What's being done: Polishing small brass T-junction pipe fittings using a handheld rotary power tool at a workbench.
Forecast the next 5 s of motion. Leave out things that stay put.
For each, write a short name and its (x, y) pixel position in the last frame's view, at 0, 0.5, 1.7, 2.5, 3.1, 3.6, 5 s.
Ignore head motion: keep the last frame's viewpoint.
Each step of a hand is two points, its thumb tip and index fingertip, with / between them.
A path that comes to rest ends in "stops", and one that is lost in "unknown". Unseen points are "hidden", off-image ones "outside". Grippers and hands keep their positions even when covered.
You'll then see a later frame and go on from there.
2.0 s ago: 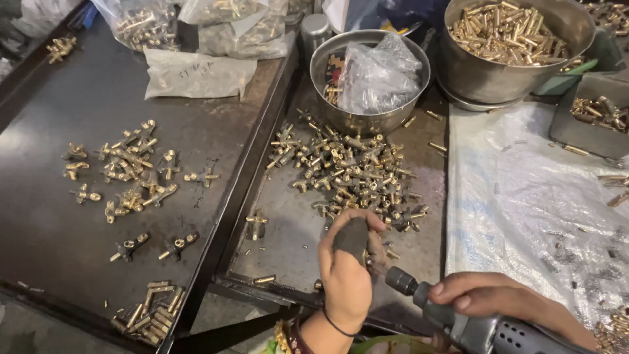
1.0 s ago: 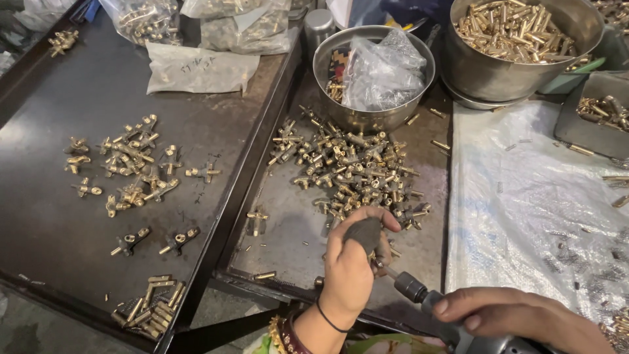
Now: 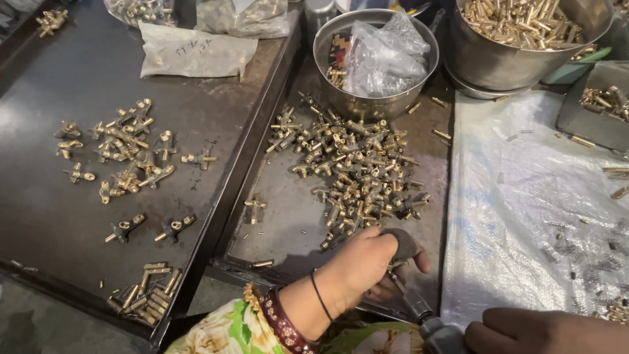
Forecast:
grey handheld rotary tool: (450, 344) (458, 339) (545, 291) (553, 296) (572, 263) (579, 272) (564, 335)
brass T-junction fitting: (392, 267) (398, 270) (505, 292) (414, 231) (425, 229) (432, 230) (532, 319)
left hand: (405, 246)/(420, 268) (408, 251)/(427, 271) (552, 326)/(550, 259) (409, 191)/(439, 221) (411, 206)/(434, 207) (418, 202)/(440, 206) outside/(604, 307)
right hand: outside/(506, 353) outside/(499, 344) (596, 292)/(604, 253) (516, 307)/(548, 262) (561, 283)/(554, 236) (564, 289)/(555, 240) outside

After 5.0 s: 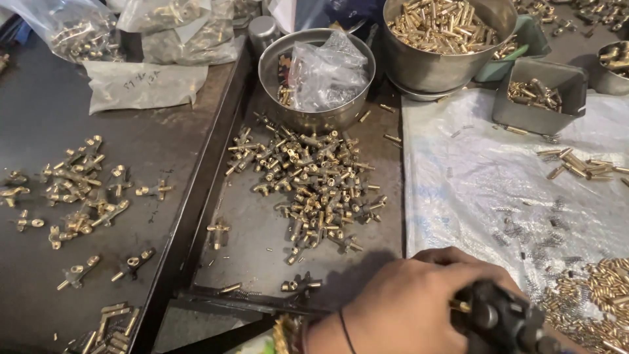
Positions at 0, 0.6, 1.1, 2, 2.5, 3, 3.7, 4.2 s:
grey handheld rotary tool: (501, 317) (486, 316) (491, 312) (483, 332) (485, 331) (491, 320) (484, 312) (461, 325)
brass T-junction fitting: (460, 307) (365, 258) (354, 257) (350, 260) (360, 261) (366, 261) (377, 250) (396, 241)
left hand: (491, 347)/(514, 286) (368, 222)/(393, 245) (342, 216)/(387, 233) (348, 220)/(380, 234) (360, 223)/(390, 231) (362, 228)/(385, 227) (369, 214)/(390, 232) (300, 246)/(289, 222)
right hand: (581, 263)/(596, 221) (488, 330)/(475, 286) (478, 327)/(477, 280) (509, 323)/(485, 309) (510, 316)/(489, 305) (509, 319)/(476, 290) (487, 327)/(472, 281) (469, 319)/(452, 302)

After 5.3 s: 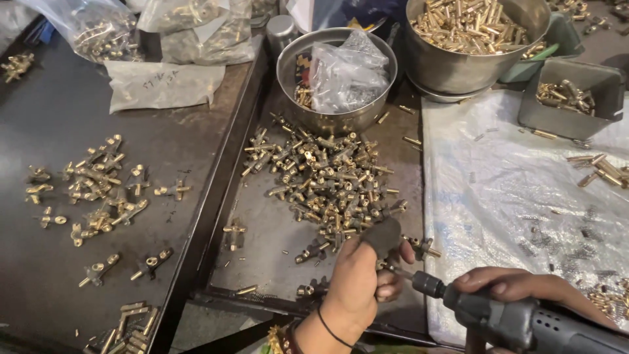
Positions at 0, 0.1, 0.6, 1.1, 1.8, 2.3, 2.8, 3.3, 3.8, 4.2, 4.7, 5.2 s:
grey handheld rotary tool: (506, 321) (511, 322) (486, 342) (471, 340) (499, 340) (494, 333) (500, 331) (501, 332) (512, 317) (499, 327) (497, 335) (489, 326)
brass T-junction fitting: (385, 264) (378, 260) (385, 273) (380, 287) (132, 226) stops
brass T-junction fitting: (313, 251) (313, 251) (313, 251) (313, 251) (314, 236) (376, 271) (374, 266) (382, 273) hidden hidden hidden hidden
brass T-junction fitting: (312, 290) (312, 290) (312, 290) (312, 290) (312, 290) (312, 290) (312, 290) (312, 290) (326, 289) (365, 264) (385, 267) (145, 170)
left hand: (387, 227)/(403, 257) (374, 218)/(402, 257) (399, 238)/(419, 267) (389, 253)/(409, 277) (318, 256)/(325, 229) (374, 230)/(396, 267) (362, 225)/(397, 261) (370, 242)/(394, 257) (313, 313)/(318, 268) (363, 234)/(370, 242) (382, 228)/(396, 262) (325, 258)/(317, 254)
right hand: (514, 333)/(498, 290) (529, 325)/(504, 286) outside/(503, 346) outside/(481, 345) (491, 324)/(461, 313) (512, 320)/(490, 298) (513, 344)/(492, 311) (513, 328)/(486, 301) (485, 334)/(502, 282) (492, 344)/(496, 292) (508, 329)/(489, 304) (508, 293)/(496, 276)

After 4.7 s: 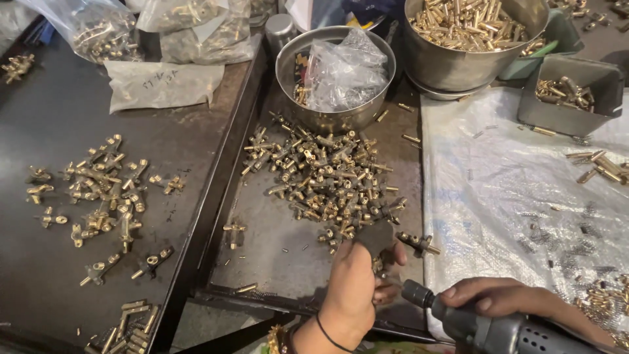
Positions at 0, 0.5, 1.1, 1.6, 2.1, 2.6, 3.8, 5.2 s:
grey handheld rotary tool: (493, 332) (487, 323) (498, 324) (497, 323) (499, 326) (498, 327) (489, 320) (508, 328)
brass T-junction fitting: (379, 267) (135, 175) stops
brass T-junction fitting: hidden hidden (334, 230) (370, 267) (374, 272) (381, 281) (113, 247) (113, 247)
brass T-junction fitting: hidden hidden hidden hidden hidden hidden (373, 271) (183, 193)
left hand: (378, 227)/(393, 261) (322, 258)/(314, 254) (341, 244)/(338, 229) (368, 232)/(387, 261) (370, 234)/(390, 255) (381, 248)/(399, 264) (375, 235)/(387, 263) (231, 211)/(227, 183)
right hand: (505, 327)/(486, 301) (506, 289)/(493, 272) (526, 336)/(506, 304) (507, 320)/(487, 289) (514, 325)/(489, 292) (510, 324)/(478, 298) (475, 341)/(481, 284) (534, 327)/(504, 304)

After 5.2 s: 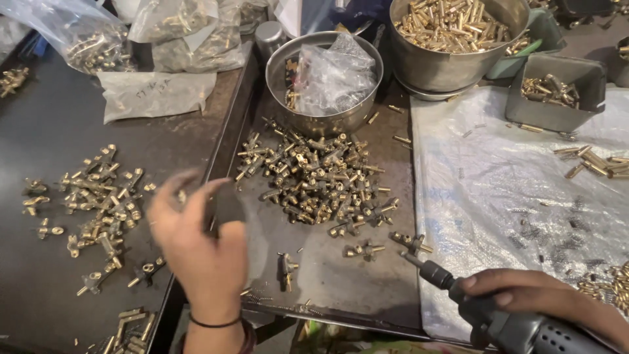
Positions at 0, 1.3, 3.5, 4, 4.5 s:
grey handheld rotary tool: (503, 325) (500, 327) hidden hidden (446, 340)
brass T-junction fitting: (182, 197) (150, 215) stops
brass T-junction fitting: (365, 251) (378, 261) (379, 284) (382, 291) (384, 288)
left hand: (229, 213)/(224, 186) (369, 223)/(394, 252) (397, 248)/(412, 274) (398, 260)/(413, 281) (397, 257)/(414, 279)
right hand: (529, 323)/(498, 300) (515, 340)/(492, 303) unknown

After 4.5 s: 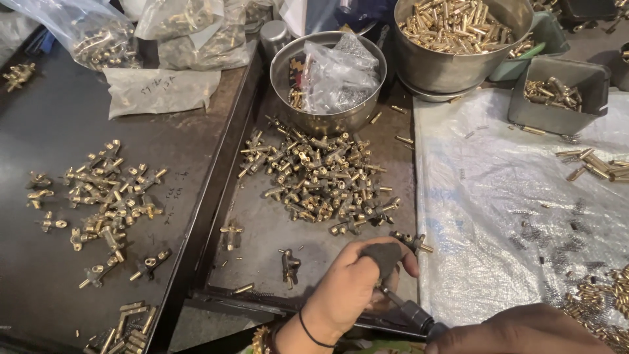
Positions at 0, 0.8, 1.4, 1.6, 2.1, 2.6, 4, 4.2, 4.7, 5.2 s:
grey handheld rotary tool: (442, 336) (472, 336) (489, 338) (494, 335) (476, 338) (479, 339) (480, 331) stops
brass T-junction fitting: (381, 283) (374, 270) (372, 273) (370, 271) (378, 284) (249, 200) hidden hidden hidden hidden
brass T-junction fitting: (347, 226) (347, 226) (347, 226) (347, 226) (347, 226) (347, 226) (380, 274) stops
left hand: (395, 254)/(411, 276) (378, 236)/(399, 263) (372, 229)/(398, 253) (362, 230)/(394, 244) (371, 254)/(395, 250) (241, 210)/(255, 176) (386, 240)/(401, 265) stops
right hand: outside/(503, 341) (509, 351)/(492, 341) (527, 341)/(495, 330) (532, 331)/(500, 318) (510, 351)/(486, 333) (477, 320)/(457, 315) (505, 329)/(470, 314) (528, 326)/(471, 310) (515, 326)/(467, 307) (503, 332)/(469, 309)

